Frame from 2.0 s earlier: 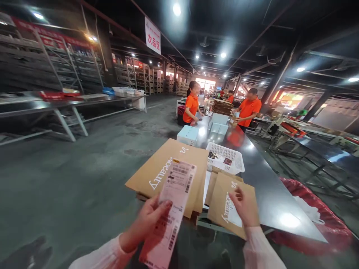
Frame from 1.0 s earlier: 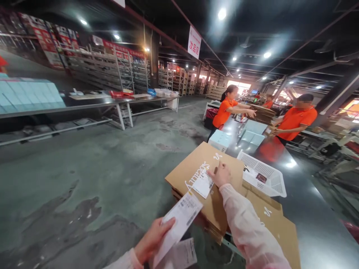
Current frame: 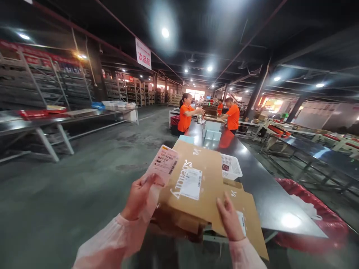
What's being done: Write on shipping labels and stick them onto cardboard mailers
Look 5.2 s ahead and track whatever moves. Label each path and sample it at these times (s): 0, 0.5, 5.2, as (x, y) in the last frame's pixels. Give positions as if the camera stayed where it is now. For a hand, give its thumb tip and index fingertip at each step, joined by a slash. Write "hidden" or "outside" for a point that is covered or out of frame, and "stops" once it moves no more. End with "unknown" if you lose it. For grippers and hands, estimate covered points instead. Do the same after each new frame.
strip of shipping labels: (158, 176) (170, 212) (341, 218)
white shipping label: (191, 183) hidden (291, 205)
flat brown cardboard mailer: (192, 183) hidden (288, 201)
left hand: (156, 173)/(158, 174) (169, 213)/(168, 220) (337, 221)/(333, 221)

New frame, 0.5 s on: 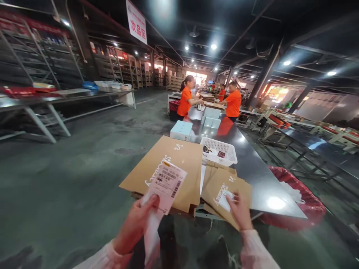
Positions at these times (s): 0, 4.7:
strip of shipping labels: (162, 194) (326, 204)
left hand: (160, 196)/(160, 202) (322, 207)/(318, 207)

